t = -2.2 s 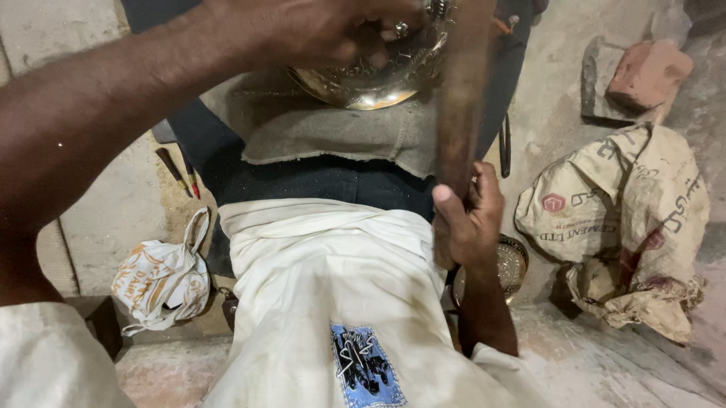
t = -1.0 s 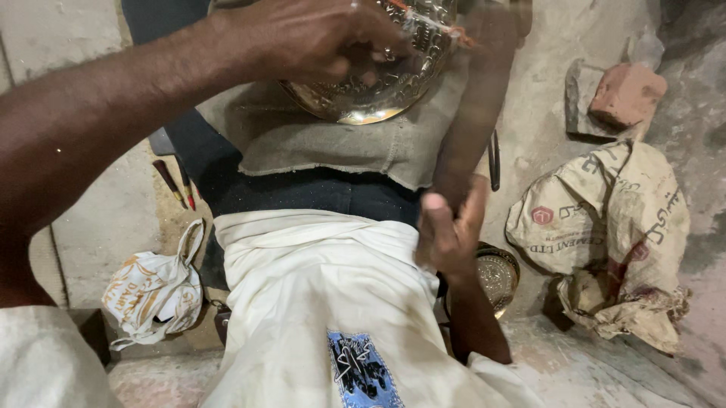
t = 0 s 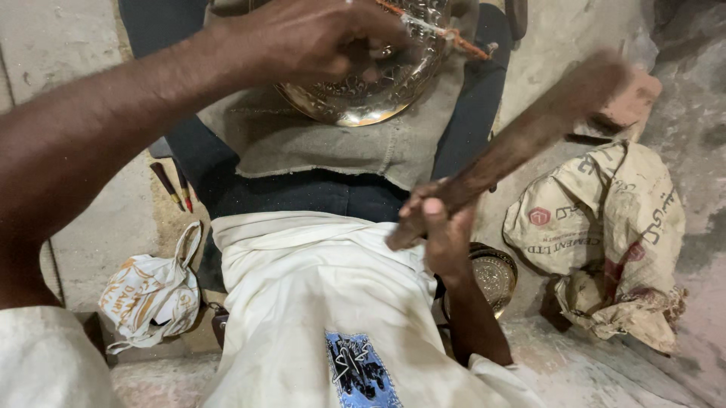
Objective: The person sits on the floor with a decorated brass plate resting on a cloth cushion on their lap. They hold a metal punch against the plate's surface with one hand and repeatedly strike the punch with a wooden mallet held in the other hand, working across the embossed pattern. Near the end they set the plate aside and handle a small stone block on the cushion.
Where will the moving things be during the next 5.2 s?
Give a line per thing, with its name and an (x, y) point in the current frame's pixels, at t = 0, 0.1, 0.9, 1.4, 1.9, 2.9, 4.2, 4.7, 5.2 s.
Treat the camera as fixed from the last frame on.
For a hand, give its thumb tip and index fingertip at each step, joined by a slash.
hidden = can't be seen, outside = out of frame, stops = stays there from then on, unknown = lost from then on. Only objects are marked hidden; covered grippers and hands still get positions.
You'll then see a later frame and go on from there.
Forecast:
wooden mallet: (513, 147) (440, 137) (469, 117) (459, 115) (495, 103) (501, 98) (462, 39) (436, 39) (407, 39)
metal punch: (405, 43) (403, 43) (403, 45) (387, 32) (393, 32) (382, 31) (320, 32) (319, 37) (318, 46)
left hand: (362, 66)/(419, 56) (368, 72)/(420, 57) (368, 67)/(405, 53) (373, 62)/(382, 42) (372, 55)/(387, 31) (366, 55)/(390, 32) (325, 59)/(332, 19) (326, 61)/(328, 29) (324, 61)/(331, 52)
right hand: (421, 198)/(433, 177) (425, 198)/(436, 182) (445, 184)/(449, 170) (467, 162)/(474, 143) (464, 159)/(478, 137) (464, 164)/(469, 142) (493, 74)/(505, 53) unknown

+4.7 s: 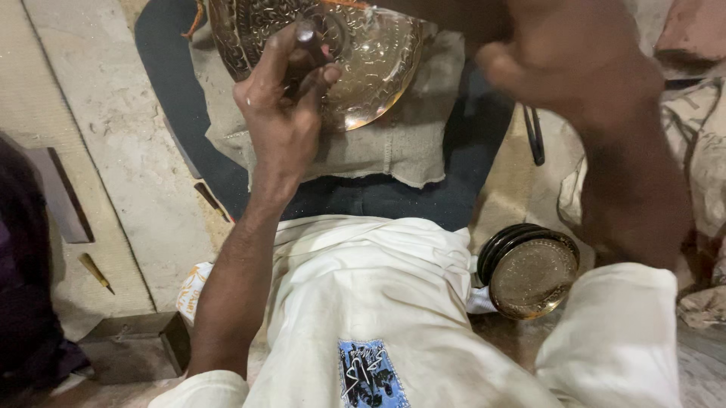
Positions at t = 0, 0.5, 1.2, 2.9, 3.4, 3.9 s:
wooden mallet: (438, 10) (401, 20) hidden (513, 13) (495, 11) (477, 9)
metal punch: (307, 41) (309, 49) (310, 42) (323, 14) (323, 9) (322, 7)
left hand: (321, 62)/(313, 31) (320, 62)/(322, 54) (307, 65)/(319, 57) (346, 40)/(337, 10) (337, 26)/outside (335, 31)/(335, 8)

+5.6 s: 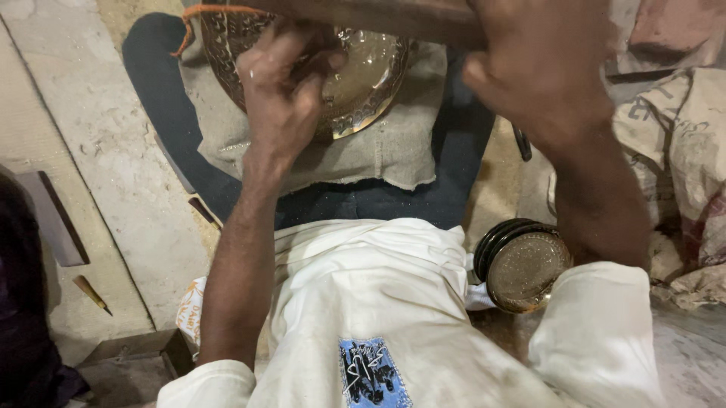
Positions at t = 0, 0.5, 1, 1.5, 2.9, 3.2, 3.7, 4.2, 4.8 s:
wooden mallet: (408, 17) (420, 20) (430, 22) (468, 20) (528, 38) (481, 42) (487, 49) (473, 56) (522, 39)
metal punch: (318, 40) (339, 29) (328, 47) (337, 29) (336, 28) (342, 27) (363, 36) (362, 46) (361, 32)
left hand: (321, 52)/(330, 42) (346, 54)/(347, 15) (321, 63)/(344, 32) (329, 50)/(344, 22) (345, 52)/(348, 19) (346, 62)/(345, 30) (362, 68)/(368, 26) (363, 81)/(363, 62) (364, 62)/(361, 29)

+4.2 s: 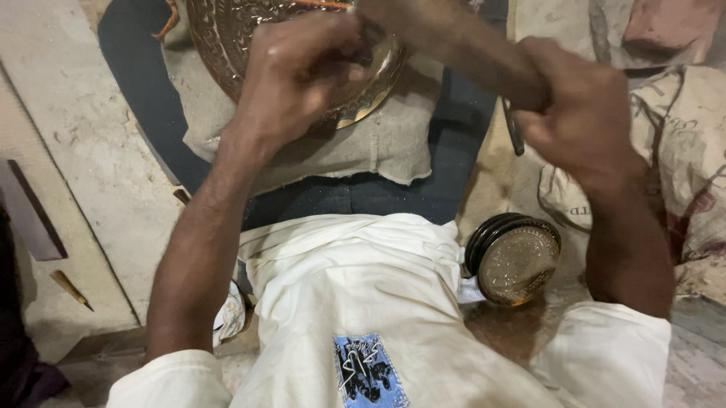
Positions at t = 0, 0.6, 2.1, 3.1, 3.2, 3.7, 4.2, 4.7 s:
wooden mallet: (471, 48) (522, 31) (491, 22) (490, 50) (504, 61) (540, 21) (507, 23) (444, 26)
metal punch: (357, 34) (356, 18) (361, 17) (370, 39) (372, 40) (359, 23) (360, 22) (351, 25)
left hand: (357, 70)/(359, 50) (359, 51)/(357, 16) (341, 46)/(359, 13) (364, 73)/(372, 36) (361, 73)/(370, 40) (367, 61)/(361, 16) (363, 60)/(358, 13) (365, 60)/(356, 31)
right hand: (528, 96)/(527, 46) (495, 51)/(498, 10) (507, 63)/(490, 1) (478, 94)/(499, 59) (476, 109)/(496, 62) (483, 61)/(497, 12) (511, 71)/(494, 18) (493, 69)/(484, 14)

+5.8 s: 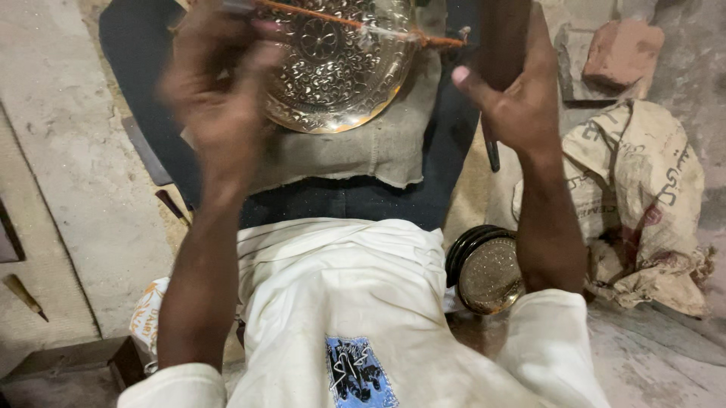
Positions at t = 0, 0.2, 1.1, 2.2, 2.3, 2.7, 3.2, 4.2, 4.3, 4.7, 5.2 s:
wooden mallet: (501, 40) (473, 26) outside (355, 43) (346, 22) (362, 33) (352, 19) (463, 18) (429, 14) (477, 22) (421, 23)
metal punch: (238, 9) (204, 102) (296, 66) (287, 87) (286, 71) (286, 78) (283, 73) (302, 60) (301, 63) (295, 61) (293, 61)
embossed brass plate: (323, 48) (318, 45) (315, 33) stops
left hand: (274, 47)/(250, 9) (229, 83)/(210, 44) (321, 92)/(310, 59) (297, 98)/(298, 71) (298, 100)/(300, 75) (296, 93)/(301, 71) (287, 105)/(294, 71) (318, 93)/(309, 51) (316, 92)/(309, 57) (304, 85)/(307, 50) (304, 83)/(305, 62)
right hand: (456, 72)/(488, 24) (426, 51)/outside (420, 47)/outside (422, 55)/outside (424, 57)/outside (441, 55)/(413, 0) (439, 66)/outside (476, 59)/(458, 5) (476, 56)/(466, 11) (452, 68)/outside (446, 68)/outside

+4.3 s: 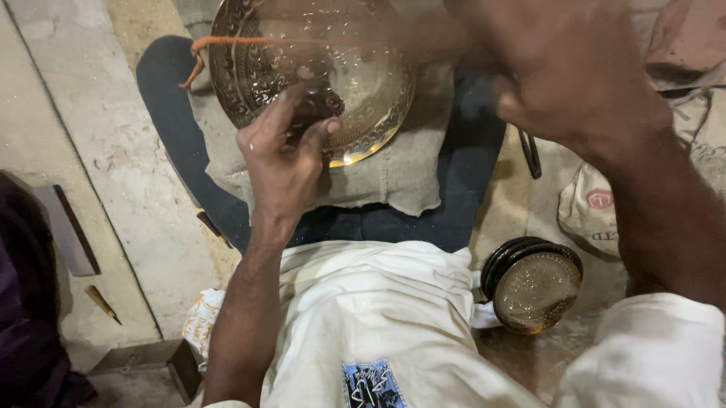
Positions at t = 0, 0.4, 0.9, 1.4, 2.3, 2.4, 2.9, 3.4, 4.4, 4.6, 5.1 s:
wooden mallet: (442, 28) (493, 35) (431, 42) (385, 59) (420, 87) (440, 69) (461, 102) (481, 81) (467, 91) (462, 100) (473, 94)
metal punch: (312, 93) (307, 91) (305, 91) (307, 96) (314, 110) (343, 91) (368, 97) (361, 94) (364, 85) (360, 91) (370, 86)
left hand: (330, 119)/(319, 87) (318, 112)/(317, 80) (318, 111)/(317, 91) (315, 112)/(319, 92) (328, 109)/(336, 94) (341, 113)/(350, 91) (353, 122)/(364, 91) (360, 125)/(362, 82) (356, 113)/(363, 76) stops
right hand: (498, 67)/(482, 22) (468, 86)/(461, 11) (463, 85)/(433, 15) (451, 89)/(439, 23) (486, 115)/(474, 64) (476, 120)/(484, 69) (487, 144)/(498, 103) (499, 129)/(520, 95) (492, 134)/(506, 91) (493, 140)/(503, 100) (488, 139)/(508, 104)

